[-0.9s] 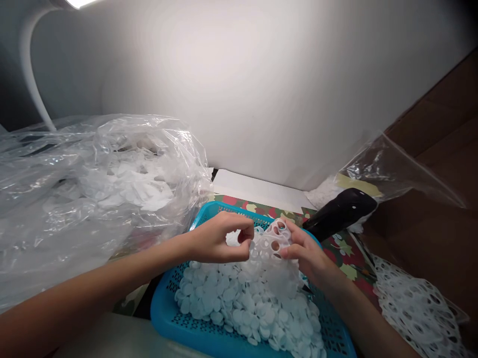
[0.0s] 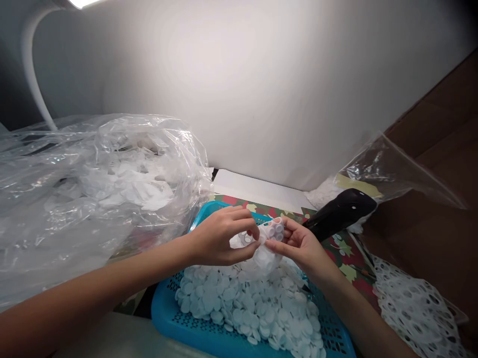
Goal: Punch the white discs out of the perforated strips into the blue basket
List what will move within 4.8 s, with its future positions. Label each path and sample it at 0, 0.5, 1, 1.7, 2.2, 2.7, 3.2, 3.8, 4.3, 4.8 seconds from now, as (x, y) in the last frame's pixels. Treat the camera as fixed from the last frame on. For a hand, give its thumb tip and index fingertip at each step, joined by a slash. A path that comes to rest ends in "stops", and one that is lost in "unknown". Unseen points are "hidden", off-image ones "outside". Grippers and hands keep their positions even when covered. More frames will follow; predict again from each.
white perforated strip: (265, 245) (269, 243) (274, 249) (269, 254) (267, 251) (261, 256) (263, 257) (267, 258) (263, 258) (263, 258)
left hand: (257, 244)/(258, 243) (258, 245)/(250, 250) (244, 232)/(239, 241) (259, 251)/(258, 248) (256, 248)/(250, 252) (248, 256)/(241, 262) (243, 258)/(238, 267) (243, 246)/(228, 251) (252, 257)/(242, 259) (241, 242)/(232, 251)
right hand: (269, 243)/(268, 229) (265, 247)/(264, 234) (278, 244)/(283, 236) (263, 254)/(266, 255) (266, 248)/(265, 252) (260, 256)/(269, 268) (268, 264)/(269, 269) (273, 247)/(273, 251) (258, 261)/(267, 274) (274, 267)/(285, 275)

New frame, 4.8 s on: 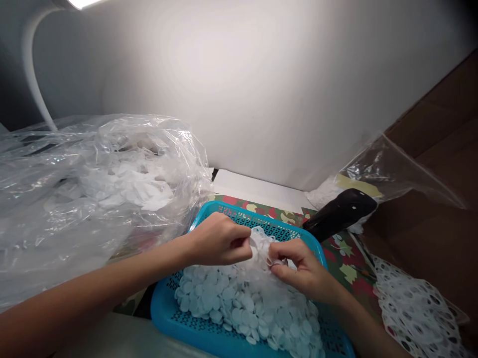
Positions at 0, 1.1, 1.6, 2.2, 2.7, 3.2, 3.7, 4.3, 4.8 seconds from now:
left hand: (241, 242)/(232, 251) (247, 249)/(244, 252) (244, 252)/(238, 258) (243, 253)/(234, 259) (244, 251)/(239, 255) (241, 254)/(237, 259) (238, 254)/(232, 259) (246, 254)/(234, 260) (250, 257)/(250, 268)
right hand: (275, 267)/(285, 275) (263, 250)/(260, 250) (261, 253)/(256, 253) (260, 254)/(254, 255) (261, 253)/(258, 258) (262, 254)/(262, 260) (265, 254)/(257, 257) (267, 257)/(258, 255) (267, 247)/(263, 256)

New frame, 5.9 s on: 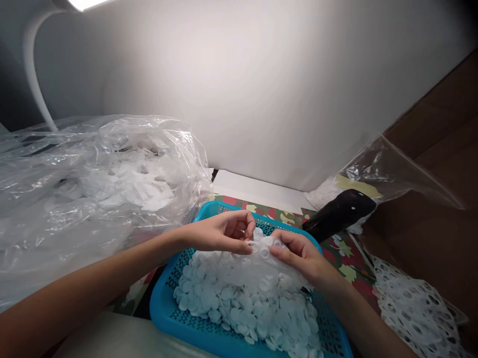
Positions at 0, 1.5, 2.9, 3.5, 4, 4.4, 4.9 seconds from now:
white perforated strip: (260, 257) (274, 223) (299, 235) (274, 272) (300, 281) (304, 253) (274, 247)
left hand: (255, 252)/(252, 238) (258, 217)/(246, 217) (296, 206)/(282, 210) (261, 225)/(250, 234) (291, 263)/(273, 251) (294, 233)/(288, 237) (272, 219)/(270, 220)
right hand: (272, 247)/(270, 254) (311, 212)/(308, 208) unknown

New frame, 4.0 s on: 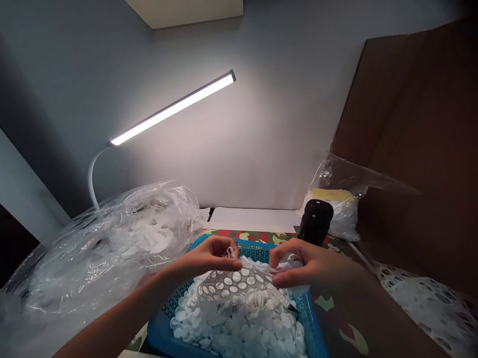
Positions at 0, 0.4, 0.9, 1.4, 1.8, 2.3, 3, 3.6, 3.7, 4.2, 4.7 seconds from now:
white perforated strip: (243, 280) (244, 259) (235, 261) (234, 261) (233, 260) (241, 259) (245, 266) (259, 257) (255, 258) (249, 264) (243, 271)
left hand: (239, 269)/(230, 264) (238, 246)/(239, 250) (232, 240)/(234, 241) (233, 241)/(235, 247) (225, 234)/(226, 240) (231, 237)/(231, 243) (231, 250)/(230, 253) (225, 251)/(218, 257) (234, 259)/(225, 265) (237, 256)/(240, 265) (230, 264)/(228, 275)
right hand: (275, 285)/(279, 282) (255, 261)/(274, 265) (244, 258)/(261, 264) (244, 260)/(259, 269) (246, 258)/(260, 266) (245, 254)/(260, 261) (252, 245)/(254, 259) (262, 234)/(268, 246) (257, 236)/(262, 250) (251, 240)/(255, 254) (243, 250)/(242, 262)

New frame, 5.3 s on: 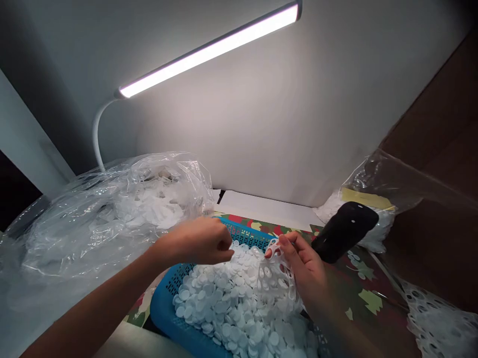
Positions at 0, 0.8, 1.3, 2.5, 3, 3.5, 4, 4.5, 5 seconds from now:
white perforated strip: (276, 273) (244, 254) (248, 254) (255, 243) (233, 320) (235, 299) (235, 299) (235, 299) (234, 291)
white craft knife: hidden hidden hidden hidden hidden hidden hidden (284, 259) (302, 257)
left hand: (232, 247)/(216, 252) (255, 228)/(239, 231) (239, 226)/(239, 212) unknown
right hand: (280, 236)/(279, 251) (275, 305)/(261, 247) (285, 251)/(286, 258) (362, 234)/(350, 228) (261, 268)/(256, 267) (271, 262)/(270, 256) (275, 278)/(277, 278) (284, 272)/(277, 256) (285, 255)/(277, 248)

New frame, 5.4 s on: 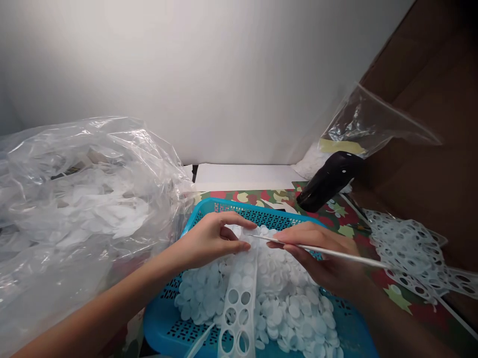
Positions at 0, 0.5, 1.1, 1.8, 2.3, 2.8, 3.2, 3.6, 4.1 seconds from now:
white perforated strip: (241, 284) (242, 287) (245, 287) (245, 288) (248, 285) (243, 285) (246, 287) (247, 286) (249, 296)
white craft knife: (317, 250) (301, 257) (320, 254) (307, 273) (313, 250) (326, 248) (324, 253) (311, 264) (315, 244)
left hand: (251, 247)/(257, 231) (253, 254)/(262, 234) (253, 259)/(264, 226) (255, 259)/(269, 224) (258, 253)/(269, 217) (251, 248)/(266, 232) (254, 261)/(266, 227) (256, 258)/(270, 224) (260, 258)/(273, 234)
right hand: (287, 249)/(278, 242) (278, 253)/(266, 248) (290, 256)/(279, 249) (278, 263)/(264, 259) (284, 247)/(273, 239) (297, 245)/(287, 237) (295, 255)/(285, 249) (281, 260)/(268, 255) (288, 245)/(278, 239)

